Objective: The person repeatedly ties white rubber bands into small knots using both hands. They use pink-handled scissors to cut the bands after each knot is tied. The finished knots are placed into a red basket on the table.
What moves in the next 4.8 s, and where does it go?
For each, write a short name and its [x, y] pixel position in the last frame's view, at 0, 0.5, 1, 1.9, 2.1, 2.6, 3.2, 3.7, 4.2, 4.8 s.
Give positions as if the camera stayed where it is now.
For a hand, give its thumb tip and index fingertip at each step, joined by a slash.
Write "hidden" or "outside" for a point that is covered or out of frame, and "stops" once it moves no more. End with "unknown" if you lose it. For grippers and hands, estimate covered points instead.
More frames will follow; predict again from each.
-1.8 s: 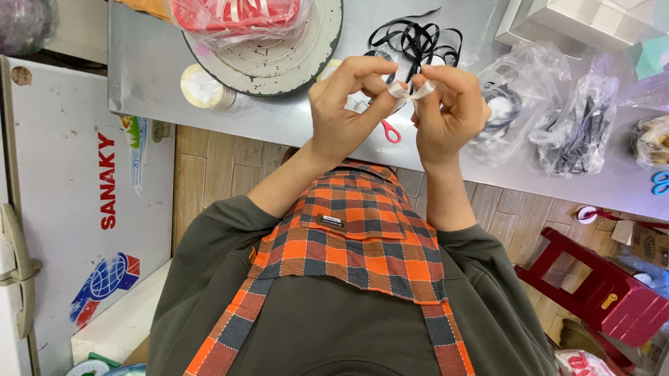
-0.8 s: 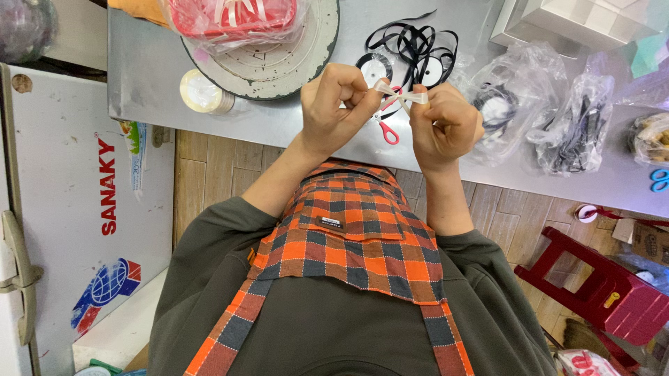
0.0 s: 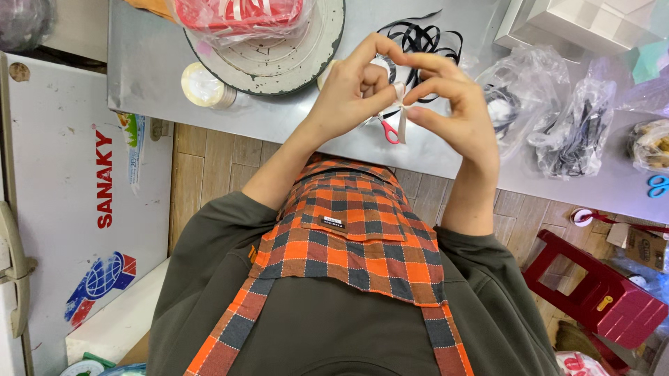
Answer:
pink-handled scissors: [386, 124] [386, 124] [386, 124] [390, 127] [404, 126] [423, 124] [421, 120] [420, 121] [417, 122] [440, 119]
white ribbon: [402, 107] [416, 81] [403, 71] [394, 53] [393, 52] [401, 56] [401, 56] [400, 56] [401, 57] [355, 38]
left hand: [394, 89]/[394, 64] [401, 104]/[400, 70] [392, 98]/[394, 88] [390, 84]/[402, 61] [386, 84]/[401, 60] [388, 101]/[406, 65] [386, 101]/[405, 66] [384, 100]/[404, 66] [388, 107]/[406, 71] [340, 70]/[340, 45]
right hand: [406, 115]/[407, 102] [419, 82]/[421, 76] [424, 81]/[425, 65] [393, 130]/[396, 122] [412, 140]/[411, 115] [430, 159]/[415, 118] [422, 152]/[414, 119] [421, 152]/[414, 122] [417, 154]/[410, 123] [435, 150]/[427, 113]

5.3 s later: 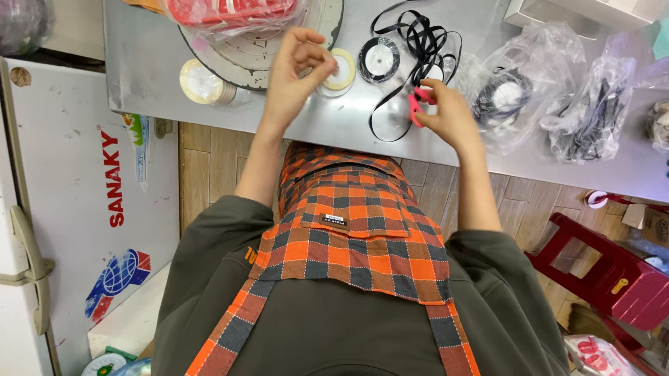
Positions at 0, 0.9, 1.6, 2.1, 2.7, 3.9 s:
white ribbon: hidden [434, 73] [453, 78] [446, 89] [428, 67] [416, 78]
left hand: [336, 61]/[323, 37] [384, 93]/[388, 55] [402, 90]/[405, 86] [389, 102]/[392, 103] [414, 77]/[423, 66] [408, 98]/[418, 76]
right hand: [415, 115]/[423, 82] [479, 53]/[484, 55] [508, 72]/[487, 81] [517, 81]/[498, 86] [434, 77]/[439, 68] [417, 81]/[409, 79]

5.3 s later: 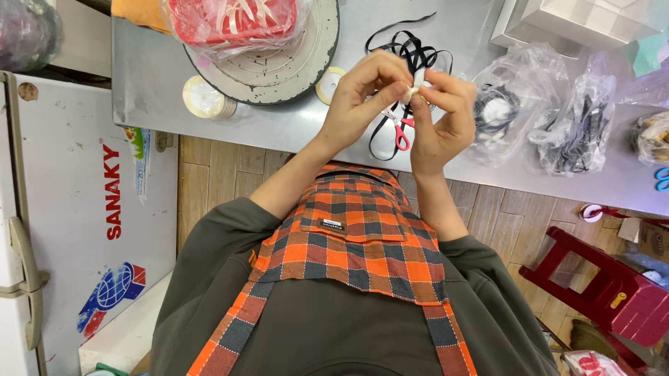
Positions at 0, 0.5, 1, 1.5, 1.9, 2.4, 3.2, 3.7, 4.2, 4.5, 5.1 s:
white ribbon: [413, 89] [409, 90] [414, 88] [403, 92] [400, 90] [401, 94] [395, 89] [409, 96] [405, 111] [405, 96] [420, 90]
left hand: [400, 90]/[401, 89] [411, 99]/[395, 54] [403, 96]/[392, 59] [384, 80]/[399, 56] [392, 78]/[404, 57] [395, 84]/[398, 79] [382, 68]/[377, 63] [403, 87]/[398, 83] [403, 98]/[394, 86] [387, 90]/[388, 84] [410, 102]/[397, 70]
right hand: [415, 94]/[425, 94] [434, 97]/[441, 97] [407, 98]/[417, 82] [403, 96]/[413, 95] [398, 94]/[409, 93] [401, 100]/[409, 96] [413, 100]/[416, 82] [419, 78]/[418, 72] [428, 79]/[407, 83] [428, 63]/[449, 84] [438, 63]/[456, 76]

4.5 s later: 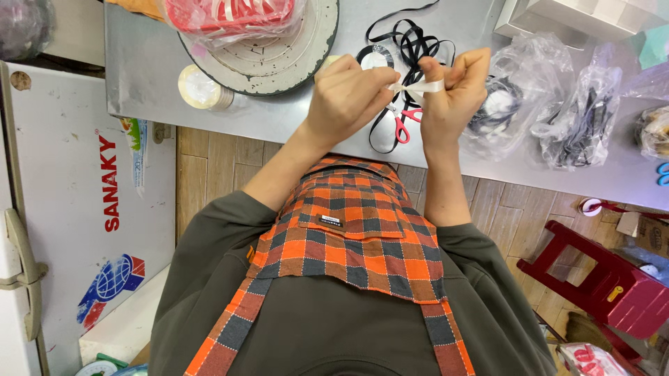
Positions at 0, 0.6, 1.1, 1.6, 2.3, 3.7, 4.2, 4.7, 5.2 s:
white ribbon: [408, 89] [423, 83] [425, 82] [422, 82] [422, 84] [423, 83] [400, 93] [411, 66] [412, 74]
left hand: [389, 82]/[390, 77] [413, 96]/[399, 62] [392, 88]/[378, 61] [396, 86]/[405, 61] [413, 69]/[400, 62] [406, 84]/[390, 60] [393, 87]/[390, 57] [410, 79]/[391, 51] [406, 105]/[396, 70]
right hand: [431, 55]/[453, 76] [442, 55]/[460, 68] [451, 55]/[478, 63] [441, 64]/[464, 75] [438, 70]/[451, 76] [439, 77]/[459, 91] [406, 97]/[411, 91] [413, 69]/[417, 76] [418, 68]/[425, 75]

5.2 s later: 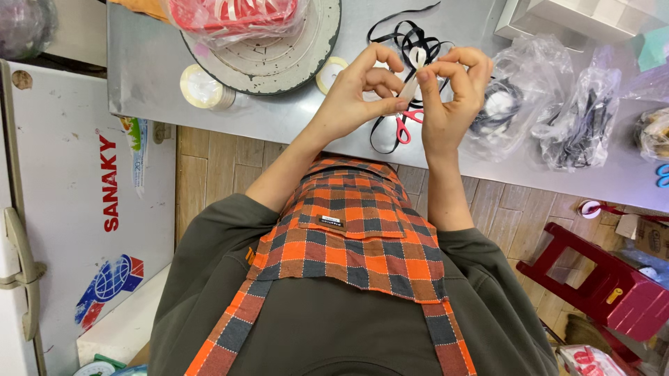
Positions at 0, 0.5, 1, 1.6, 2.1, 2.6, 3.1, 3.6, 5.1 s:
pink-handled scissors: [401, 118] [401, 118] [404, 115] [421, 133] [395, 120] [391, 127] [397, 113] stops
white ribbon: [413, 75] [406, 68] [386, 39] [386, 34] [396, 47] hidden hidden hidden hidden
white ribbon: hidden hidden hidden hidden hidden hidden hidden [401, 71] [447, 80]
left hand: [407, 106]/[397, 71] [389, 97]/[390, 85] [379, 80]/[387, 58] [377, 95]/[390, 53] [378, 107]/[395, 69] [306, 20]/outside [360, 72]/[346, 38] [380, 81]/[387, 73] [397, 91]/[394, 92]
right hand: [419, 69]/[426, 77] [416, 87]/[420, 77] [404, 135]/[411, 113] [418, 155]/[410, 124] [394, 151]/[390, 126] [391, 151]/[394, 126] [395, 121]/[404, 99] [414, 63]/[410, 60] [508, 67]/[484, 81]

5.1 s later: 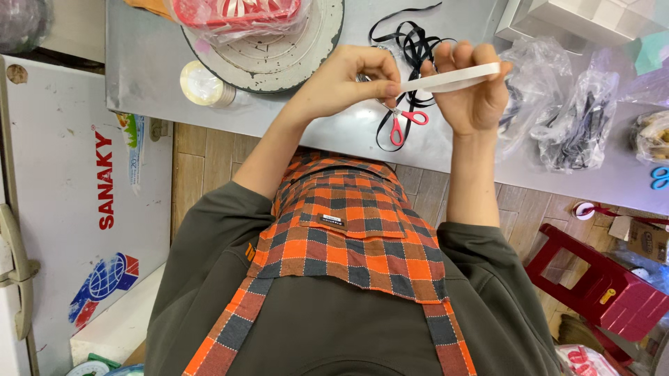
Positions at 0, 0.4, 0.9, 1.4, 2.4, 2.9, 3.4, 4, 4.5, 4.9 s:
white ribbon: [447, 78] [419, 69] [419, 70] [409, 80] [414, 85] [418, 84] [410, 79] [424, 81] [411, 80] [400, 87]
left hand: [397, 89]/[394, 90] [403, 78]/[413, 77] [403, 81]/[412, 70] [400, 94]/[411, 74] [402, 86]/[397, 52] [409, 84]/[408, 71] [410, 85]/[395, 38] [403, 94]/[408, 52] [394, 73]/[404, 59] [395, 75]/[399, 66]
right hand: [508, 67]/[484, 80] [438, 80]/[436, 67] [433, 75]/[426, 75] [412, 80]/[406, 81] [416, 84]/[429, 74] [417, 87]/[428, 82] [440, 85]/[447, 82] [416, 85]/[421, 76] [408, 84]/[419, 80] [400, 87]/[409, 81]

